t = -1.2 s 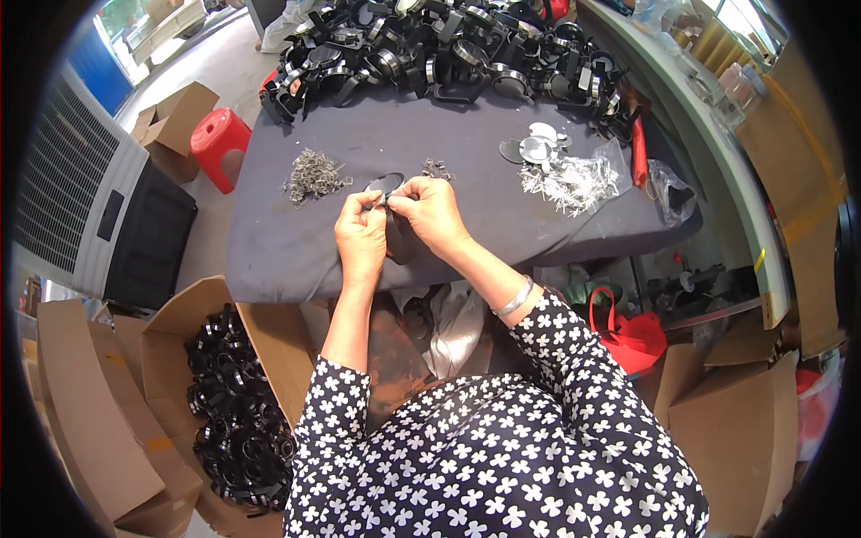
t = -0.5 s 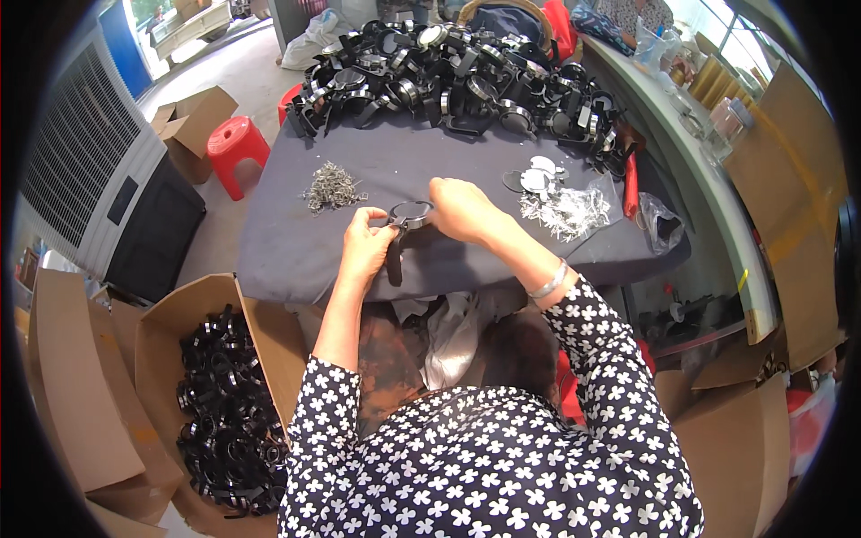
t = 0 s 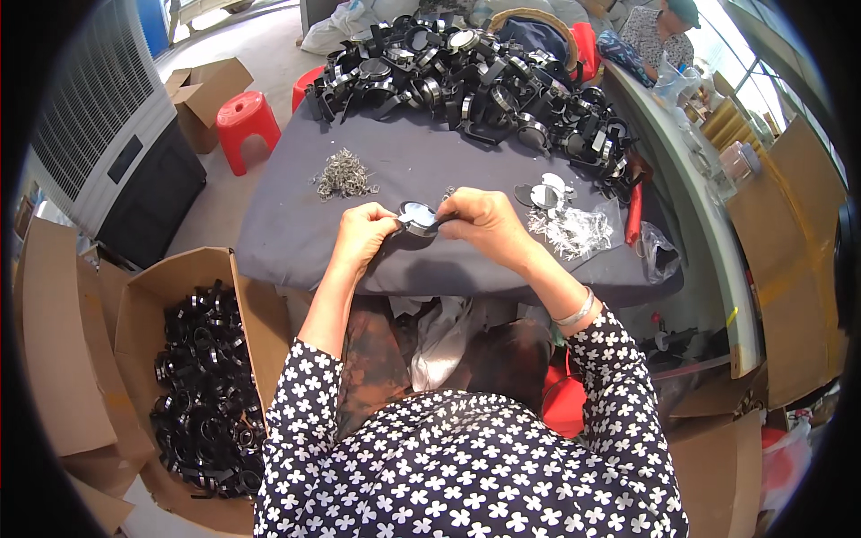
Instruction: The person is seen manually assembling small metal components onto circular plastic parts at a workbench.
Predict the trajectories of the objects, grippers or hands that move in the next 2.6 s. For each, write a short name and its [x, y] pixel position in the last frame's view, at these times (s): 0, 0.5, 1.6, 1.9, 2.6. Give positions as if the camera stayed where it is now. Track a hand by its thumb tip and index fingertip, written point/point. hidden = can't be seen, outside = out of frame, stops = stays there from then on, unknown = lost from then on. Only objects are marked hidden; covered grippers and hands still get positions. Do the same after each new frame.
black round plastic part with metal rim: [417, 217] [399, 224] [532, 63] hidden hidden
small thin black tool: hidden hidden [486, 244] [498, 237] [513, 236]
left hand: [396, 224]/[395, 224] [395, 232]/[392, 225] [553, 72]/[524, 64] [321, 183]/[314, 162] [261, 404]/[254, 402]
right hand: [445, 231]/[440, 218] [414, 228]/[417, 215] [487, 246]/[498, 242] [498, 242]/[507, 238] [516, 236]/[516, 233]

